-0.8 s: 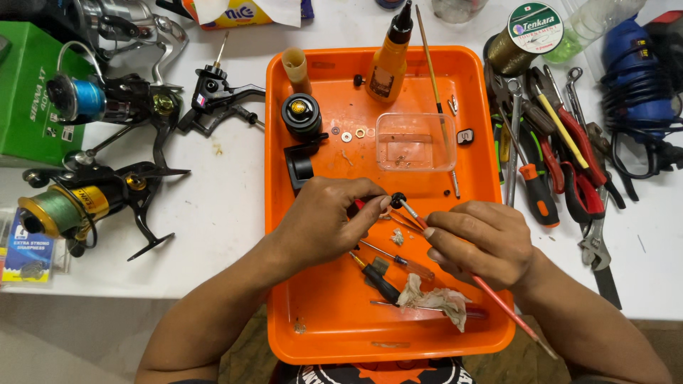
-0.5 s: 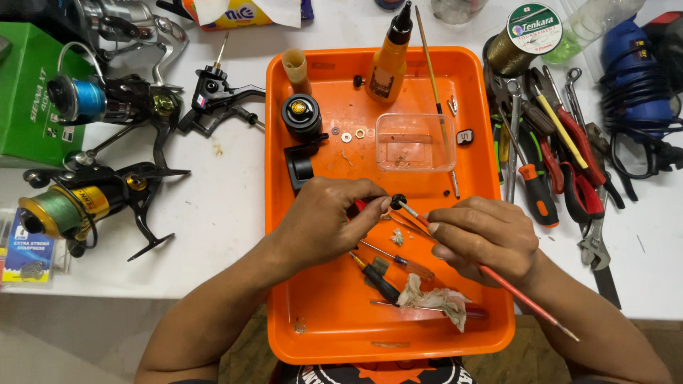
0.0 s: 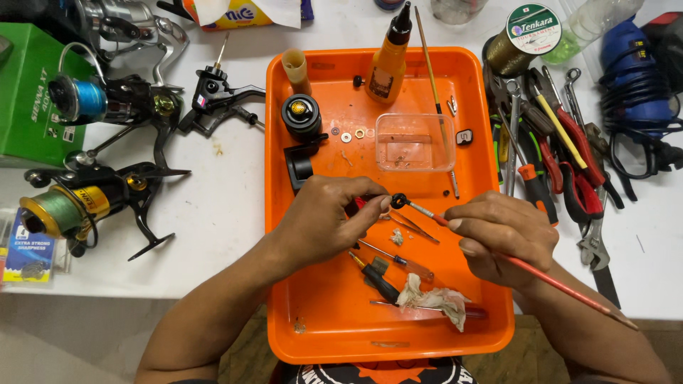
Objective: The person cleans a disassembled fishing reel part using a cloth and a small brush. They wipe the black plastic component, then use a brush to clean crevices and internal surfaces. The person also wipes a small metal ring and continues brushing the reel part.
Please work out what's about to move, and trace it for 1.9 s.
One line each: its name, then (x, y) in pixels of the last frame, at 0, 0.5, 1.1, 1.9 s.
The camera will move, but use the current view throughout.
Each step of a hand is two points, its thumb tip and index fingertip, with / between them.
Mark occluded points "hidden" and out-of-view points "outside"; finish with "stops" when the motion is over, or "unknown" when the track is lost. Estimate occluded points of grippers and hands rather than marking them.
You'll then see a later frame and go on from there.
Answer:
red-handled small paintbrush: (522, 265) (515, 255) (549, 238) (533, 247)
left hand: (384, 201)/(390, 201) (385, 205)/(391, 204) (388, 199)/(392, 208) (388, 200)/(389, 216)
right hand: (462, 244)/(447, 224) (453, 239)/(439, 225) (494, 228)/(469, 217) (474, 234)/(456, 219)

